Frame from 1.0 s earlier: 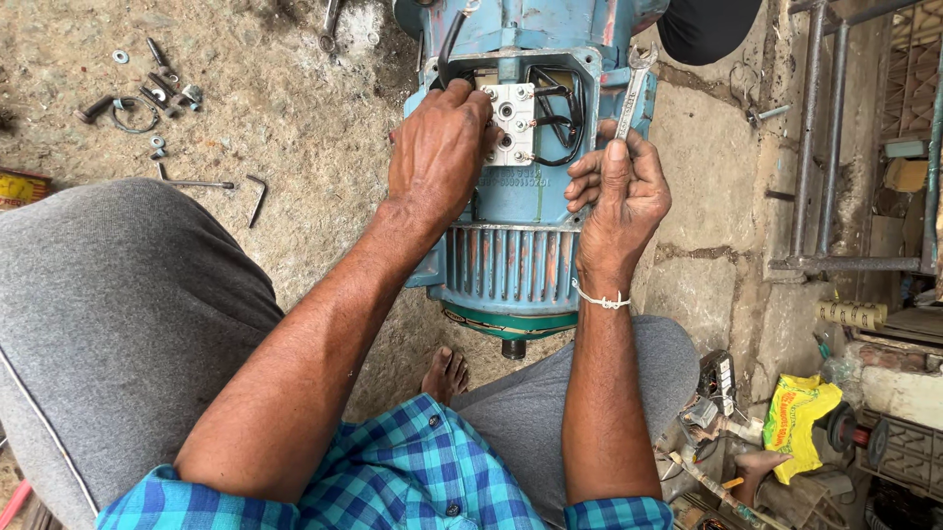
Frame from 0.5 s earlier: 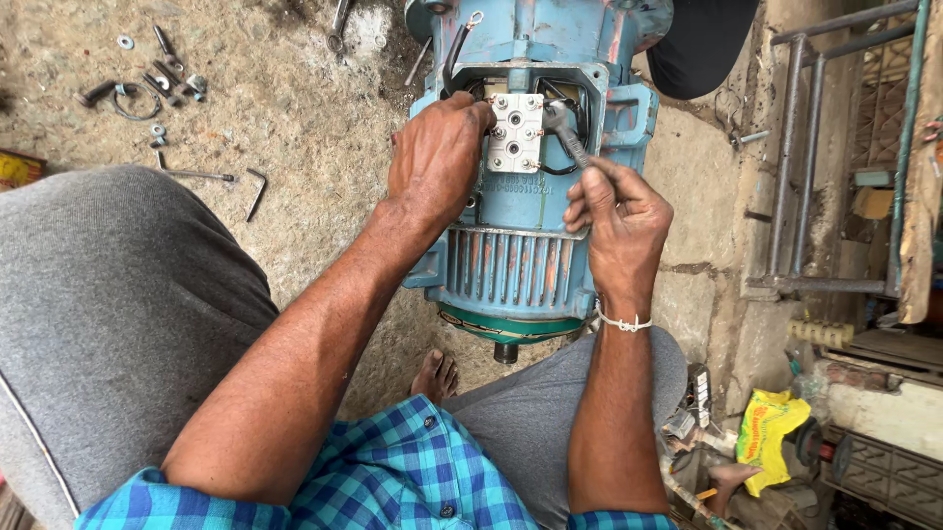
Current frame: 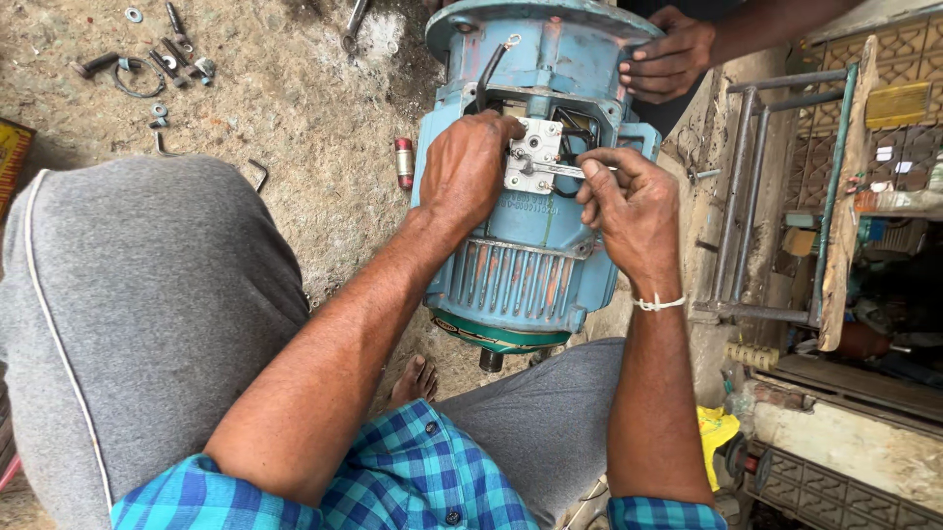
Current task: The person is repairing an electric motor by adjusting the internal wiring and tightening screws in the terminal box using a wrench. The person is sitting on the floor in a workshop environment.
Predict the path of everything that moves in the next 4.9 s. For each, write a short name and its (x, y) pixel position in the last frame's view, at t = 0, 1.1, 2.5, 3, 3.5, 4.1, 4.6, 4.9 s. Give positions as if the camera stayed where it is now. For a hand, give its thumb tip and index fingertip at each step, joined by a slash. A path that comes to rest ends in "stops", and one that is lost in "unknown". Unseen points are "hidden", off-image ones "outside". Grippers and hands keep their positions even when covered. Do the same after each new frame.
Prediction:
silver combination wrench: (567, 171) (515, 195) (572, 148) (570, 138) (516, 233) (570, 157) (521, 198) (564, 194)
left hand: (496, 143)/(518, 127) (500, 158)/(518, 141) (503, 147)/(514, 146) (502, 148)/(515, 149) (494, 142)/(512, 140) (507, 144)/(513, 147) (507, 146)/(514, 148) (511, 139)/(521, 136)
right hand: (587, 165)/(581, 160) (514, 204)/(496, 231) (585, 142)/(595, 135) (581, 121)/(589, 122) (512, 250)/(509, 253) (582, 155)/(588, 147) (513, 204)/(506, 217) (555, 209)/(551, 218)

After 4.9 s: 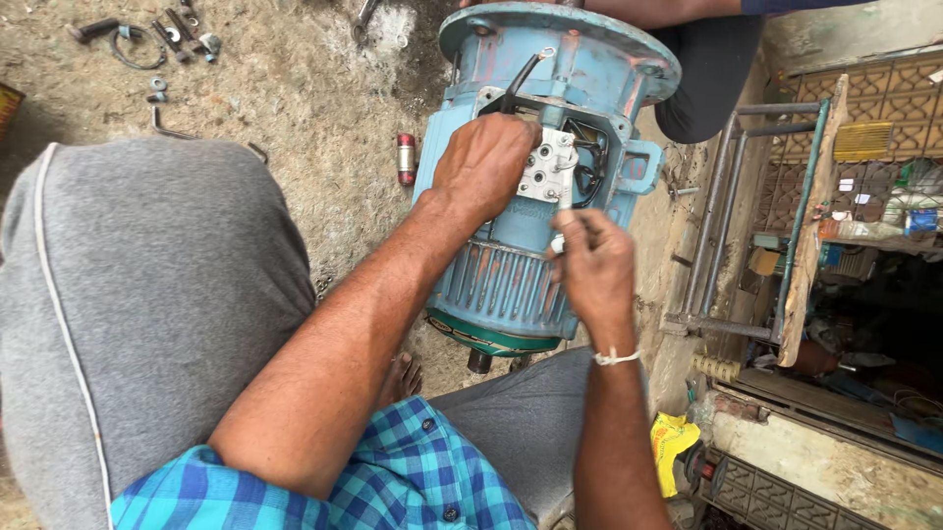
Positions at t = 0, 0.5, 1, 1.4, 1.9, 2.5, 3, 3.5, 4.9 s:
silver combination wrench: (564, 203) (584, 171) (577, 146) (578, 165) (533, 201) (585, 174) (572, 177) (541, 206) (573, 167)
right hand: (555, 217)/(549, 225) (604, 168)/(608, 166) (589, 133)/(599, 128) (592, 164)/(604, 165) (533, 212)/(516, 233) (587, 165)/(598, 170) (572, 172)/(579, 162) (533, 205)/(546, 180) (563, 172)/(573, 149)

